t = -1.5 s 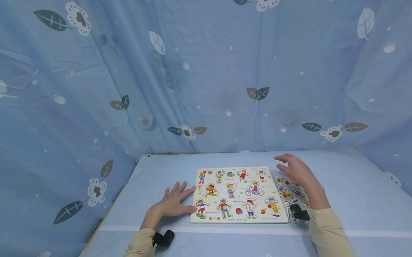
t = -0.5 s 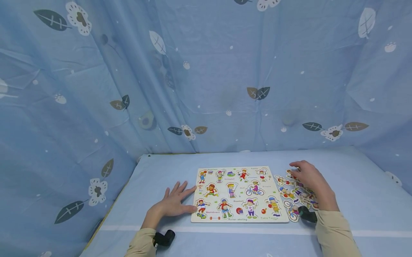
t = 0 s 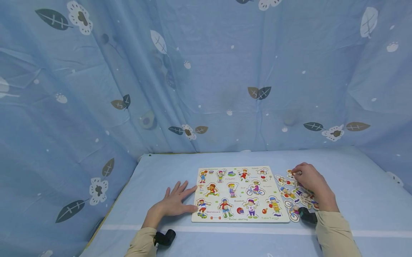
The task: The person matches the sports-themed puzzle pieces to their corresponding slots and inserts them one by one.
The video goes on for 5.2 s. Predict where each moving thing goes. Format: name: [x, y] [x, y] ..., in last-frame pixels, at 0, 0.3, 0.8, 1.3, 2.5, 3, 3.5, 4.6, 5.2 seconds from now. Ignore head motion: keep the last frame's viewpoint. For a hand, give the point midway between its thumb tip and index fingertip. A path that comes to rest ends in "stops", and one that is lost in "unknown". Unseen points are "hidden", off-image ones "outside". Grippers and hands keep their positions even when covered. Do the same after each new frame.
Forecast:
soccer player puzzle piece: [292, 174] [292, 174] [293, 173] [292, 171] [272, 175] [262, 173] [252, 173] [243, 176] [243, 174]
right hand: [293, 176] [294, 175] [294, 174] [292, 172] [270, 174] [259, 171] [249, 171] [240, 174] [239, 175]

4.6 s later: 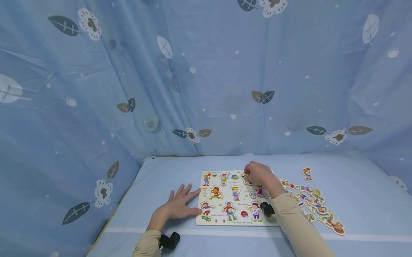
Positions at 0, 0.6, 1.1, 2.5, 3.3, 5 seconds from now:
right hand: [244, 177] [243, 177] [243, 177] [245, 177] [263, 170] [308, 175]

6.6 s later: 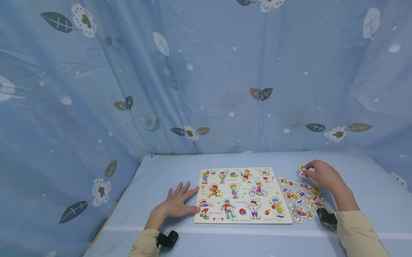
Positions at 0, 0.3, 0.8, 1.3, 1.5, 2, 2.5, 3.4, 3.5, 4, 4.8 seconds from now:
basketball player puzzle piece: [305, 171] [301, 170] [291, 171] [279, 167] [272, 164] [256, 160] [241, 156] [218, 166] [215, 168] [206, 175] [205, 176]
right hand: [304, 173] [299, 172] [289, 173] [277, 169] [271, 166] [255, 162] [238, 157] [215, 166] [213, 168] [206, 174] [204, 179]

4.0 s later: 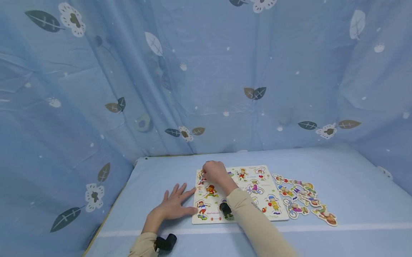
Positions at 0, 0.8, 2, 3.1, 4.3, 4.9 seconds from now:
right hand: [202, 175] [201, 179] [198, 178] [220, 178] [282, 162] [279, 177]

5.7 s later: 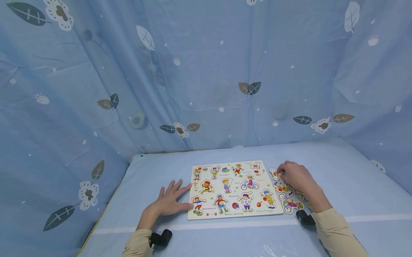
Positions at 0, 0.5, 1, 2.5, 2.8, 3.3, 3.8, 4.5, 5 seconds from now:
red-and-white athlete puzzle piece: [277, 174] [278, 171] [278, 169] [263, 166] [261, 167] [261, 168] [260, 168] stops
right hand: [278, 176] [277, 174] [276, 174] [260, 166] [259, 169] [260, 172] [257, 171] [257, 170] [254, 170]

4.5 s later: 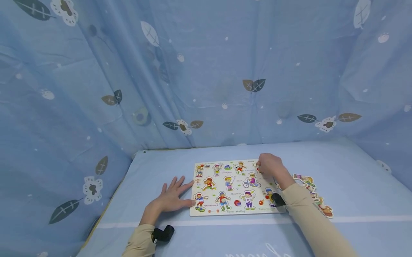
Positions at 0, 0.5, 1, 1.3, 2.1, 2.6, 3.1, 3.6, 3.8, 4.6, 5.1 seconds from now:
right hand: [260, 169] [257, 169] [262, 168] [273, 167] [290, 165] [300, 174] [302, 180] [301, 179] [301, 177] [298, 173] [294, 172]

